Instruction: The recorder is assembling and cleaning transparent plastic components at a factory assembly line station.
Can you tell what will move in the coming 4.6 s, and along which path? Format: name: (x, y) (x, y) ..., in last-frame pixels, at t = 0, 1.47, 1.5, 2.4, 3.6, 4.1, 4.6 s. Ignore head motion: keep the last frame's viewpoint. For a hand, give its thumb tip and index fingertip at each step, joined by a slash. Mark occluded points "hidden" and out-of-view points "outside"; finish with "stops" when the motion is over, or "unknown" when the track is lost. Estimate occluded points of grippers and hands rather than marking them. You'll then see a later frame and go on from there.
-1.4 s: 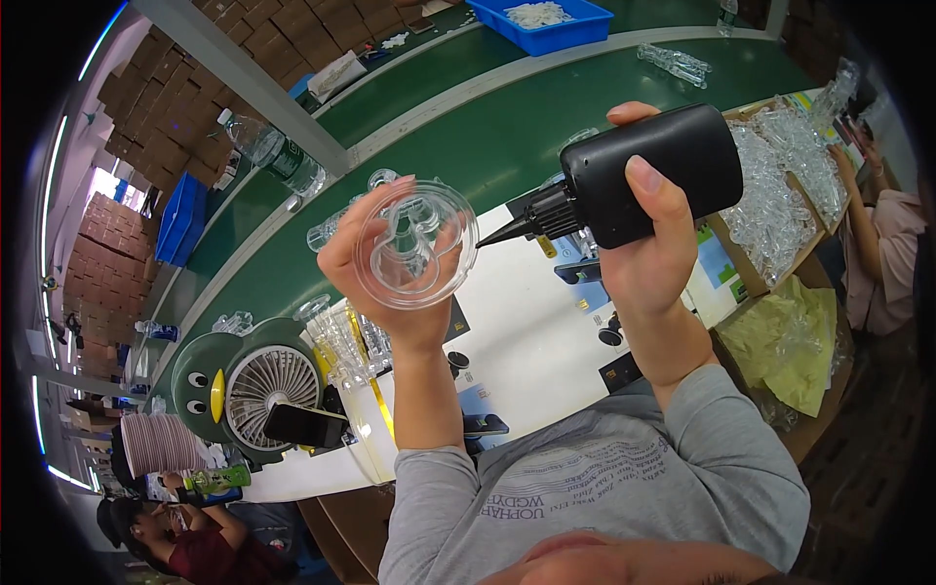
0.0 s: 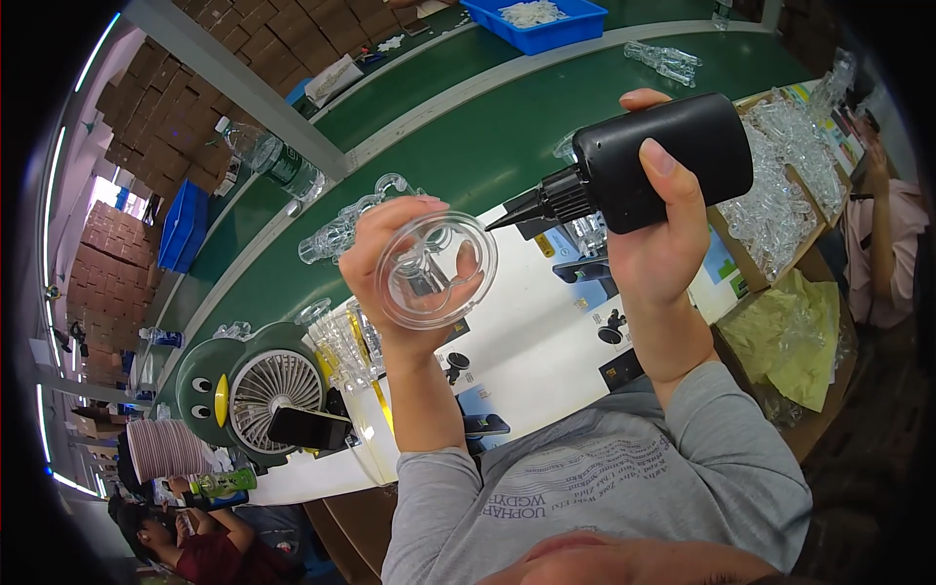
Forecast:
black glue bottle: (646, 167) (648, 167) (647, 167) (626, 174) (593, 200) (581, 208) (572, 222)
clear plastic component with round rim: (434, 269) (475, 282) (476, 282) (503, 318) (531, 366) stops
left hand: (483, 252)/(424, 229) (499, 273)/(466, 237) (497, 273)/(468, 237) (507, 340)/(506, 277) (520, 395)/(551, 346) (501, 405)/(527, 356) (520, 397)/(551, 345)
right hand: (649, 150)/(635, 102) (648, 153)/(634, 101) (649, 153)/(635, 102) (612, 177)/(594, 114) (576, 235)/(540, 176) (567, 245)/(528, 183) (556, 267)/(518, 207)

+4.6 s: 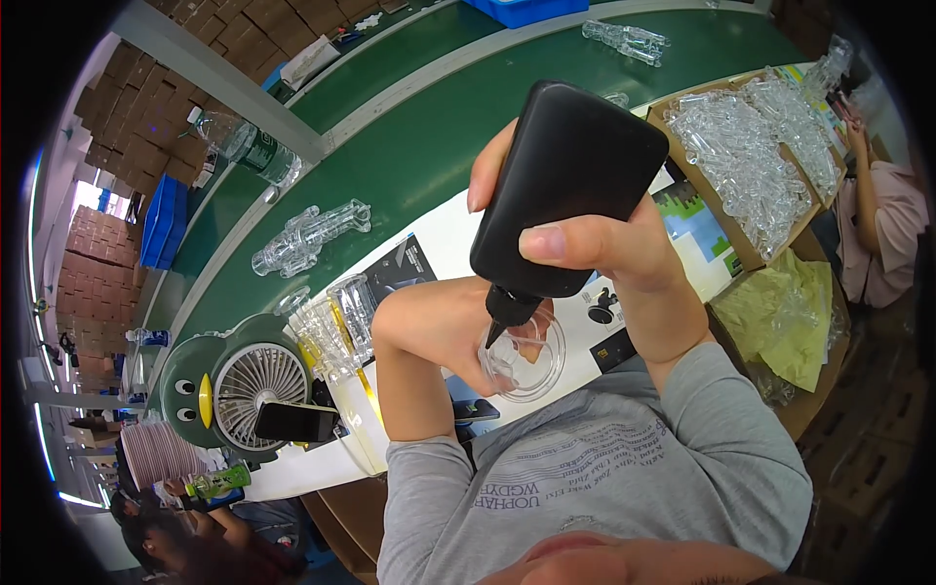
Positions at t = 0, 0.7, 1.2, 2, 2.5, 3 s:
black glue bottle: (563, 199) (552, 231) (539, 233) (441, 186) (449, 251) (447, 282)
clear plastic component with round rim: (521, 355) (520, 356) (516, 353) (414, 298) (387, 271) (395, 246)
left hand: (508, 386)/(539, 329) (501, 397)/(534, 350) (495, 387)/(525, 341) (434, 354)/(418, 278) (420, 318)/(393, 239) (437, 274)/(384, 211)
right hand: (544, 251)/(499, 182) (527, 301)/(483, 232) (517, 300)/(472, 234) (441, 192)/(430, 154) (453, 239)/(427, 234) (422, 272)/(389, 205)

